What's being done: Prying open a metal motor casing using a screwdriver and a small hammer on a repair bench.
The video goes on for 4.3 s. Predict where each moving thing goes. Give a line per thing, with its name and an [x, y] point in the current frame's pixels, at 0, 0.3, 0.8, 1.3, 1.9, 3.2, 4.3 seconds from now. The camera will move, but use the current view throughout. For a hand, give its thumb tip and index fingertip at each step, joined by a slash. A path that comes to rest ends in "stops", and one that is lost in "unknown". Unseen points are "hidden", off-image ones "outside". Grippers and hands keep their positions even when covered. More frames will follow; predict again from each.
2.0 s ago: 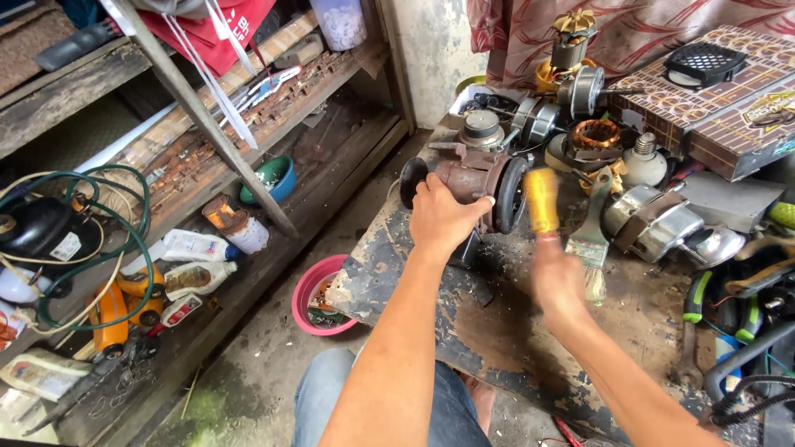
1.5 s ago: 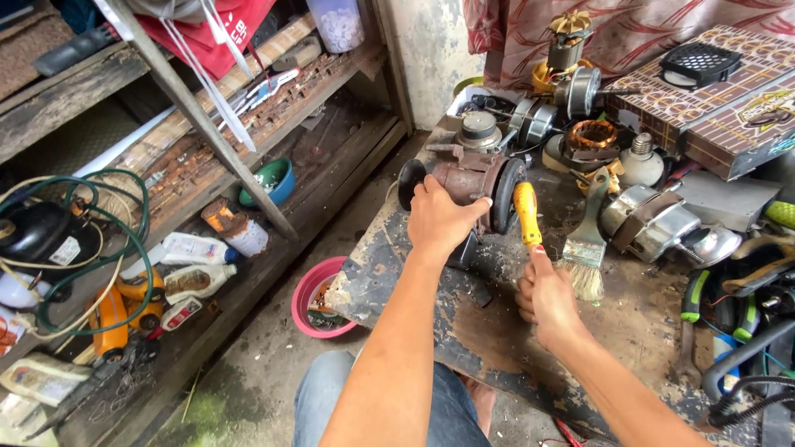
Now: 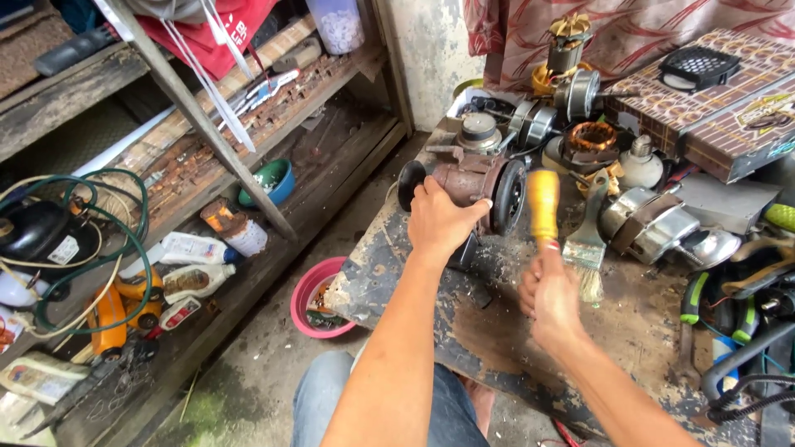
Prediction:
yellow-handled screwdriver: [544, 217] [530, 219] [535, 198] [537, 194] [531, 195] [586, 202] [509, 177]
black motor wheel: [509, 196] [509, 196] [509, 196] [509, 196] [509, 196] [509, 196] [502, 213]
left hand: [490, 203]/[428, 181] [491, 202]/[430, 179] [492, 204]/[430, 181] [492, 202]/[429, 182] [489, 203]/[431, 184] [482, 254]/[431, 199] [476, 251]/[428, 198]
right hand: [548, 242]/[542, 278] [540, 242]/[538, 280] [546, 217]/[539, 254] [549, 215]/[538, 250] [542, 222]/[532, 253] [554, 230]/[543, 229] [486, 202]/[510, 165]

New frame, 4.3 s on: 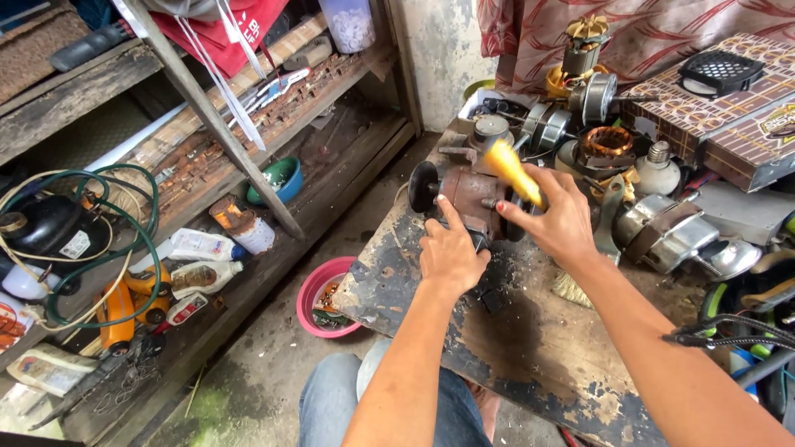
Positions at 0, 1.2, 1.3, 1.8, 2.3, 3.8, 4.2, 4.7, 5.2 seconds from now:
yellow-handled screwdriver: [522, 180] [542, 153] [543, 155] [544, 153] [546, 153] [522, 182] [544, 151] stops
right hand: [498, 205]/[524, 167] [517, 170]/[538, 173] [518, 169]/[539, 171] [516, 168]/[540, 167] [520, 165]/[543, 170] [502, 214]/[526, 172] [510, 165]/[534, 167] [516, 166]/[532, 169] [505, 176]/[526, 172]

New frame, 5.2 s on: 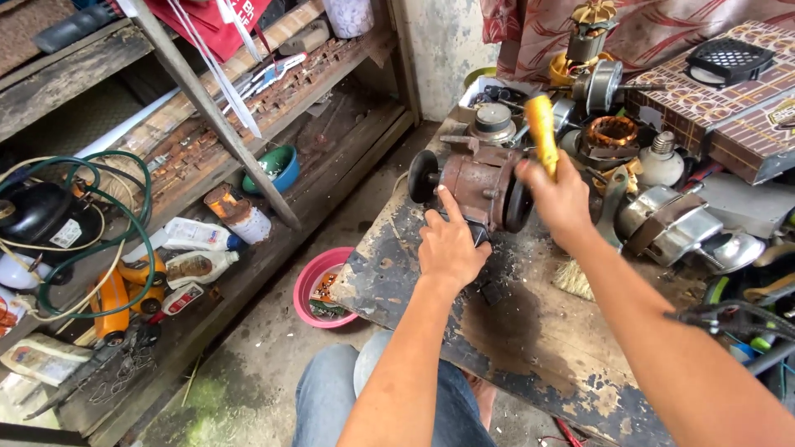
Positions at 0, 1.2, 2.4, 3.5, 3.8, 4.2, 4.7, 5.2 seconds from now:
yellow-handled screwdriver: [545, 143] [542, 142] [530, 160] [544, 146] [527, 161] [537, 149] [533, 155] [522, 174]
right hand: [508, 165]/[528, 161] [523, 159]/[540, 164] [508, 188]/[533, 151] [515, 166]/[539, 166] [508, 195]/[532, 154] [509, 174]/[537, 160] [513, 184]/[538, 154] [506, 202]/[528, 159]

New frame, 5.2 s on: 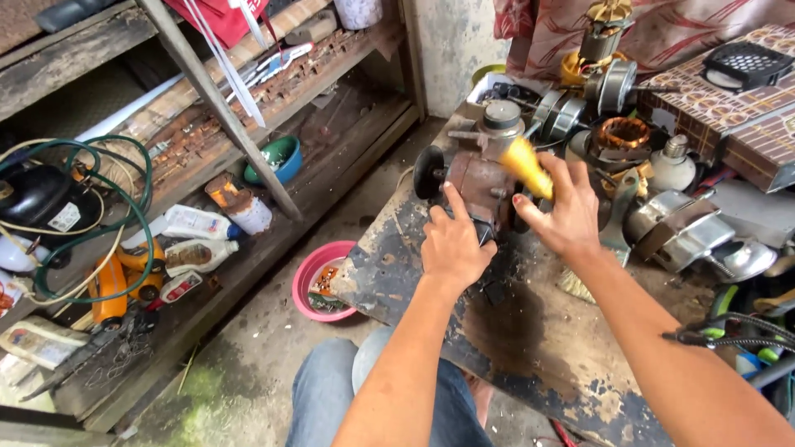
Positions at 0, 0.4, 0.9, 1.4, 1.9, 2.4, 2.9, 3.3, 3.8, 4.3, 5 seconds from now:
yellow-handled screwdriver: [532, 174] [554, 143] [548, 145] [548, 150] [542, 155] [587, 177] [559, 193] [557, 197] [561, 201] [571, 202] [574, 202]
black motor wheel: [519, 211] [524, 202] [523, 208] [523, 208] [523, 208] [535, 190] stops
right hand: [515, 202]/[539, 159] [517, 164]/[539, 161] [519, 173]/[546, 161] [519, 177]/[548, 164] [518, 186]/[545, 154] [592, 195]/[588, 194] [570, 208]/[554, 215] [559, 208]/[544, 220] [560, 212]/[544, 217] [577, 213]/[554, 224] [577, 215]/[556, 223]

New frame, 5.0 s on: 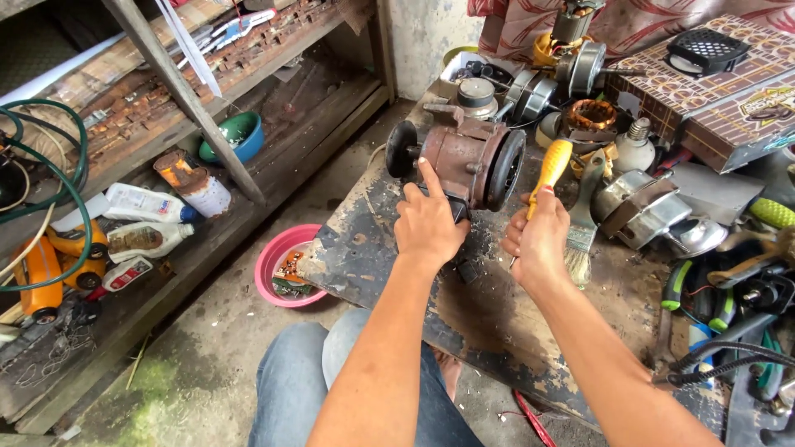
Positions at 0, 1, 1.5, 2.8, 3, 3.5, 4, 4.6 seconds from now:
yellow-handled screwdriver: [547, 179] [504, 174] [525, 170] [554, 150] [546, 151] [560, 145] [544, 141] [562, 142]
left hand: [465, 225]/[419, 163] [467, 225]/[420, 165] [467, 222]/[421, 162] [508, 117]/[461, 87] [507, 116]/[459, 88] [505, 110]/[459, 74] [528, 126]/[463, 73] [519, 127]/[458, 78]
right hand: [549, 191]/[529, 199] [505, 192]/[493, 208] [523, 193]/[513, 210] [556, 171]/[552, 160] [550, 173]/[548, 162] [554, 170]/[562, 155] [548, 163]/[550, 151] [560, 165]/[563, 151]

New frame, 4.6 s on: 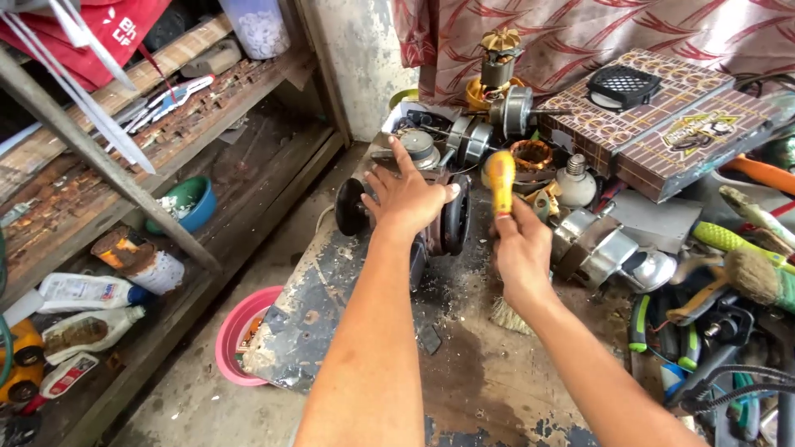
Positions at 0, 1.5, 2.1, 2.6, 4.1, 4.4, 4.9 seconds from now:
yellow-handled screwdriver: [502, 192] [504, 232] [567, 202] [567, 208] [579, 203] [561, 202] [559, 205]
left hand: [455, 187]/[388, 143] [456, 204]/[390, 144] [446, 204]/[391, 146] [445, 204]/[390, 146] [447, 204]/[390, 147] [449, 207]/[389, 146] [458, 210]/[390, 146]
right hand: [503, 217]/[506, 200] [504, 255]/[495, 246] [559, 193]/[553, 198] [550, 203]/[553, 203] [564, 192]/[567, 195] [543, 196]/[544, 197] [541, 193]/[537, 200]

